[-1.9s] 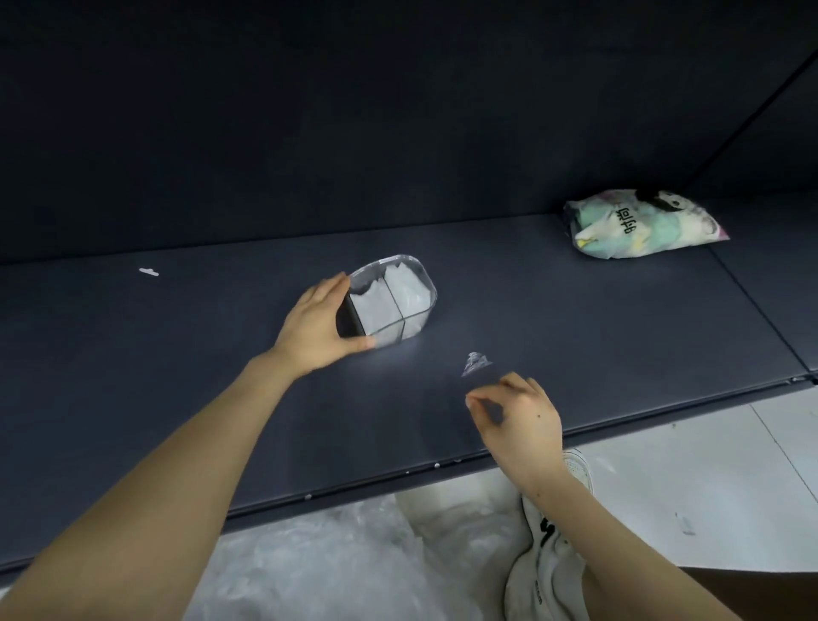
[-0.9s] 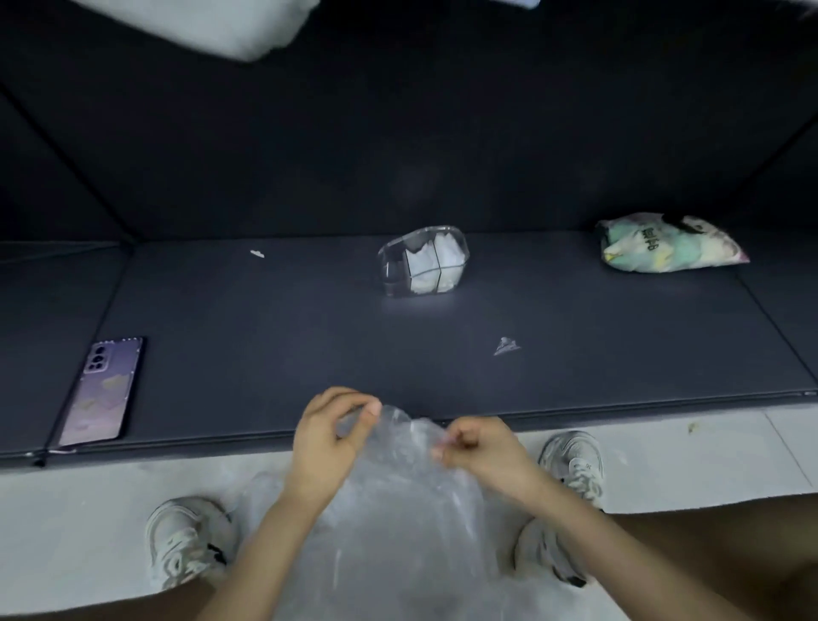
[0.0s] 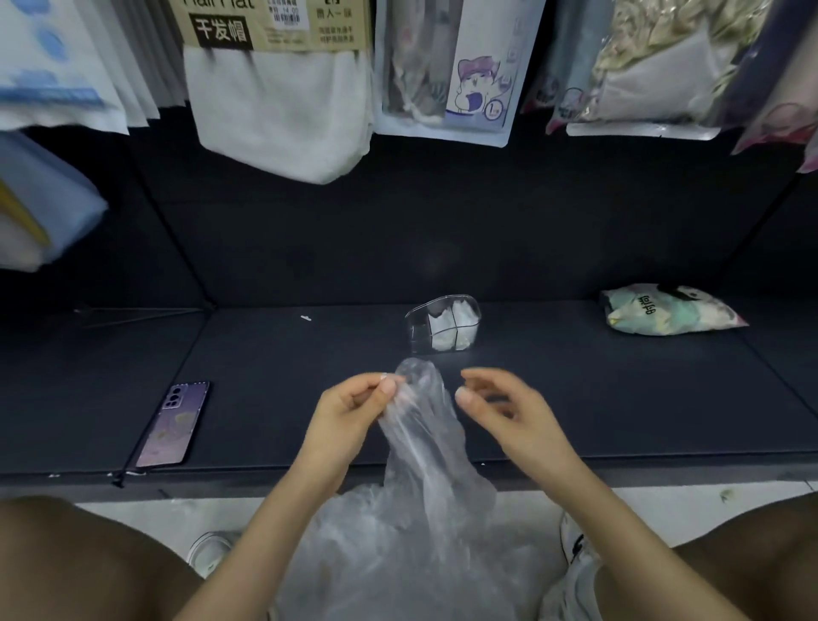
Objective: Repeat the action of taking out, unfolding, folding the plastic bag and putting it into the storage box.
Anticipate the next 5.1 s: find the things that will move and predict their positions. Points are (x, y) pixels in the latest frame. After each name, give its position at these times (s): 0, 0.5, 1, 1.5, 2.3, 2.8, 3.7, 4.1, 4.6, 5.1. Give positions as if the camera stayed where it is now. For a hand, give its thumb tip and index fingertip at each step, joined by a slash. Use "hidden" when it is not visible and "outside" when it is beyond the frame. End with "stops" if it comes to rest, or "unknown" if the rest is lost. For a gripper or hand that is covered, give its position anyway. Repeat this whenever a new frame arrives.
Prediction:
translucent plastic bag: (432, 467) (428, 471) (436, 432) (426, 416) (422, 439) (400, 431) (337, 391) (325, 386) (328, 394) (337, 392)
left hand: (395, 383)/(406, 382) (435, 423)/(407, 383) (435, 438)/(409, 405) (413, 444)/(399, 409) (348, 388)/(359, 398) (393, 366)/(394, 373) (283, 341)/(284, 345) (255, 350)/(258, 350) (251, 349)/(254, 349) (266, 350)/(266, 352)
right hand: (451, 398)/(456, 373) (444, 386)/(440, 384) (475, 369)/(460, 362) (452, 379)/(450, 378) (481, 371)/(477, 371) (411, 347)/(405, 333) (397, 385)/(395, 376) (421, 383)/(417, 373) (421, 387)/(435, 399) (444, 366)/(450, 376)

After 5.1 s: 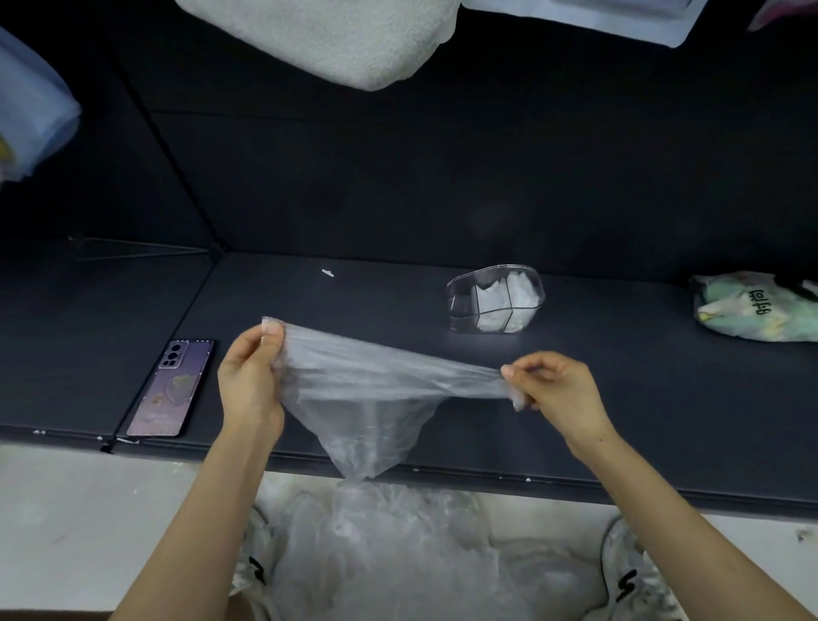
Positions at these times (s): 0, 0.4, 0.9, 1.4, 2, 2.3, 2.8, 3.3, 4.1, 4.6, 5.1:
translucent plastic bag: (364, 388) (394, 404) (395, 343) (365, 361) (386, 364) (392, 373) (395, 389) (401, 395) (405, 387) (394, 398) (415, 400)
left hand: (276, 325)/(277, 329) (371, 336)/(369, 329) (342, 352)/(345, 360) (320, 384)/(325, 392) (315, 408)/(311, 408) (321, 411)/(323, 416) (318, 426)/(315, 431) (336, 420)/(327, 405) (383, 407)/(364, 387) (356, 369)/(352, 362) (386, 364)/(375, 335)
right hand: (503, 366)/(508, 379) (394, 348)/(400, 363) (393, 261)/(415, 228) (388, 422)/(393, 417) (464, 407)/(467, 407) (491, 413)/(488, 408) (493, 455)/(512, 448) (502, 421)/(506, 395) (422, 423)/(432, 404) (403, 360)/(416, 342) (459, 357)/(474, 346)

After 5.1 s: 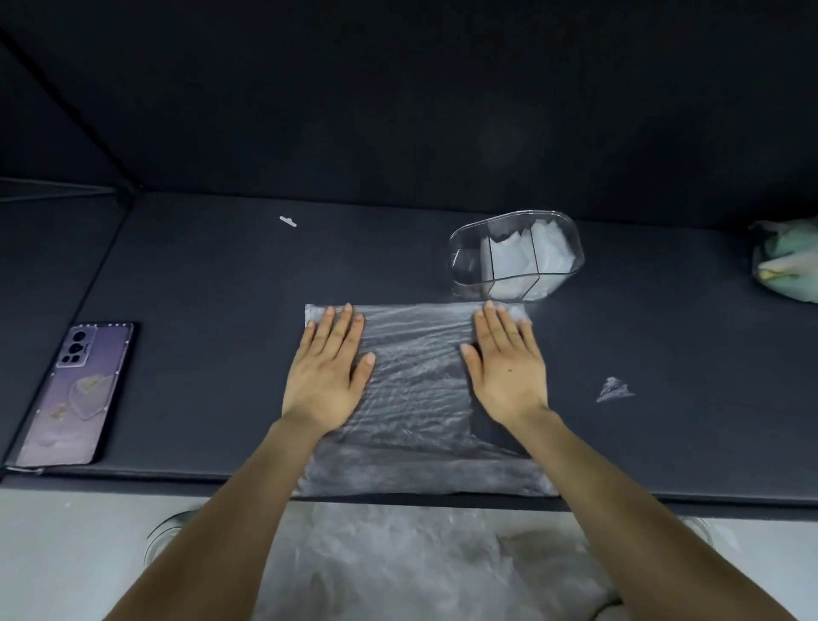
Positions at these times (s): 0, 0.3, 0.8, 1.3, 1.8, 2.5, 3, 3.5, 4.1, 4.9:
translucent plastic bag: (412, 394) (381, 387) (395, 391) (406, 438) (407, 412) (410, 408) (417, 405) (399, 399) (420, 402) (439, 433)
left hand: (372, 352)/(356, 310) (360, 379)/(351, 344) (365, 422)/(351, 378) (337, 435)/(352, 450) (324, 404)/(321, 419) (375, 410)/(354, 370) (380, 412)/(362, 369) (380, 410)/(360, 367) (380, 409)/(348, 359) (382, 471)/(376, 451)
right hand: (467, 338)/(483, 318) (392, 393)/(406, 361) (438, 479)/(441, 428) (437, 507)/(432, 512) (424, 370)/(420, 378) (423, 364)/(419, 361) (455, 404)/(469, 374) (413, 409)/(419, 373) (453, 437)/(457, 443) (485, 408)/(482, 414)

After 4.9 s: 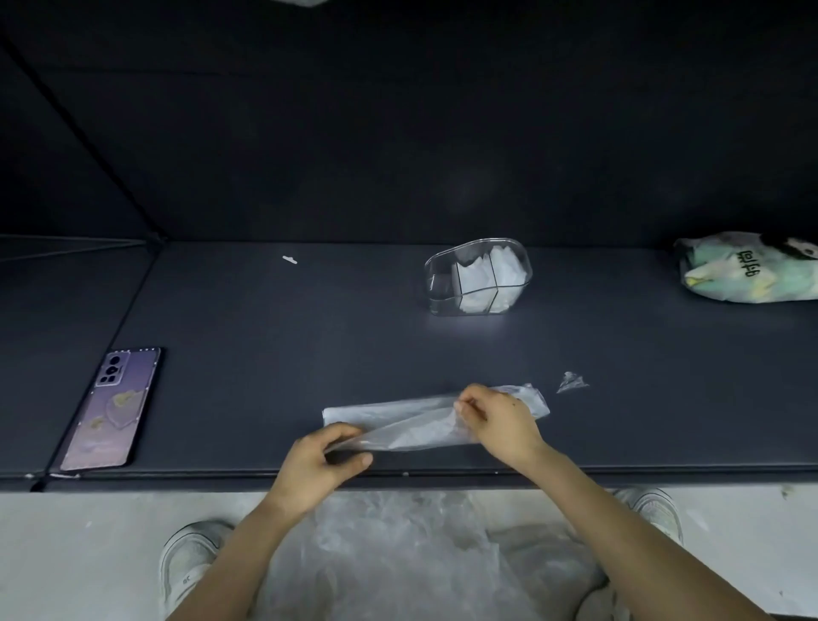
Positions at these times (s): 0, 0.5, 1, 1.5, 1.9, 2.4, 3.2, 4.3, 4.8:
translucent plastic bag: (422, 423) (417, 422) (429, 419) (425, 418) (434, 420) (431, 422) (424, 418) (419, 381) (399, 409)
left hand: (374, 456)/(369, 439) (344, 405)/(342, 412) (388, 411)/(375, 401) (402, 425)/(376, 394) (404, 427)/(375, 393) (404, 427)/(375, 392) (418, 465)/(430, 437) (429, 422)/(431, 421) (386, 374)/(378, 359)
right hand: (460, 400)/(459, 407) (459, 402)/(460, 398) (458, 396)/(461, 384) (444, 389)/(450, 364) (484, 397)/(481, 381) (461, 403)/(461, 380) (470, 460)/(472, 432) (431, 391)/(425, 394) (412, 424)/(436, 435)

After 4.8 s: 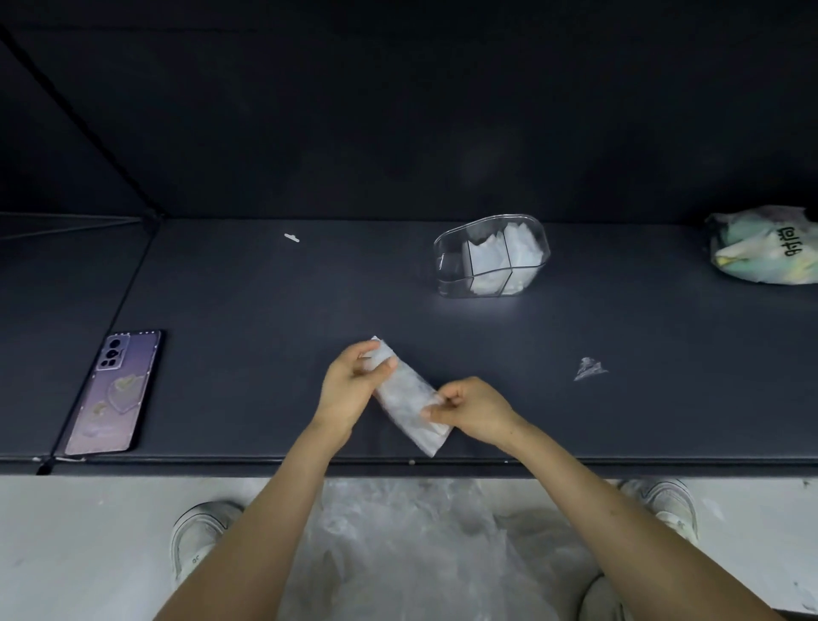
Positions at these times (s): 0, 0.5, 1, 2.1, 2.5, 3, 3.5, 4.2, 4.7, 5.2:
translucent plastic bag: (406, 397) (424, 406) (431, 412) (415, 407) (408, 406) (425, 409) (427, 400) (445, 408) (452, 390) (467, 378)
left hand: (393, 360)/(384, 345) (390, 364)/(384, 365) (429, 402)/(432, 379) (387, 399)/(388, 370) (383, 401)/(388, 373) (381, 404)/(390, 371) (396, 378)/(377, 339) (455, 406)/(443, 385) (418, 370)/(441, 382) (453, 400)/(458, 387)
right hand: (420, 412)/(444, 424) (456, 401)/(460, 410) (451, 397)/(452, 403) (439, 412)/(443, 382) (425, 389)/(434, 366) (474, 413)/(488, 420) (467, 406)/(482, 414) (450, 397)/(449, 404) (463, 379)/(461, 373) (497, 360)/(481, 351)

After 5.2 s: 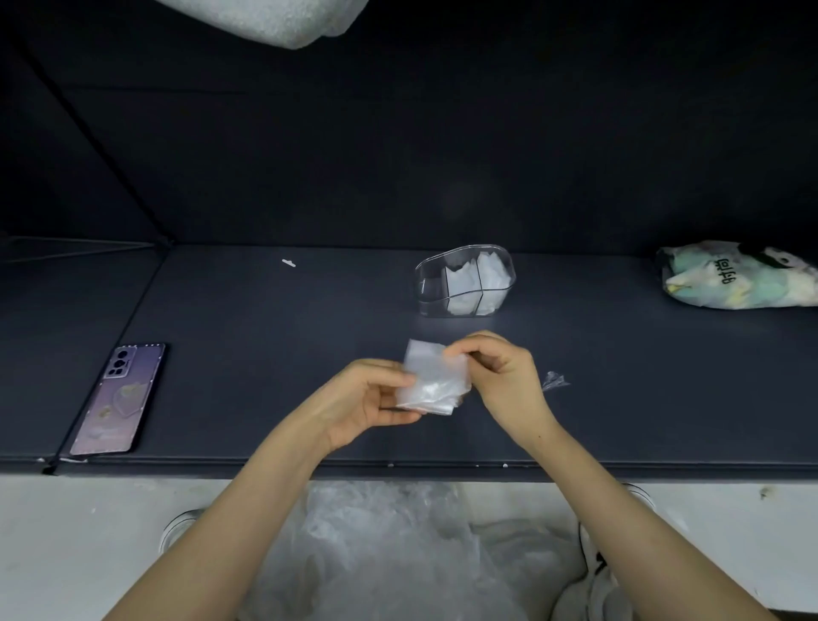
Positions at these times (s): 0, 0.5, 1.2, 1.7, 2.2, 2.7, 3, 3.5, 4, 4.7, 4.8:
translucent plastic bag: (433, 378) (446, 347) (511, 308) (511, 319) (491, 342) (489, 348) (489, 349) (484, 347) (479, 344) (484, 353) (485, 356)
clear plastic storage box: (464, 280) (464, 280) (472, 276) (466, 325) (466, 352) (465, 354) (464, 355) (460, 356) stops
left hand: (420, 395)/(425, 383) (434, 366)/(433, 352) (459, 309)/(431, 249) (452, 362)/(428, 291) (454, 392)/(423, 317) (452, 395)/(421, 320) (452, 394)/(421, 322) (451, 395)/(419, 323) (451, 395)/(417, 324) (446, 399)/(414, 326) (445, 399)/(414, 327)
right hand: (461, 364)/(445, 354) (471, 340)/(461, 329) (525, 305)/(524, 307) (522, 315)/(527, 323) (508, 325)/(510, 318) (491, 339)/(501, 332) (487, 335)/(491, 336) (477, 337)/(473, 313) (481, 340)/(476, 330) (476, 345)/(464, 328) (478, 349)/(470, 338)

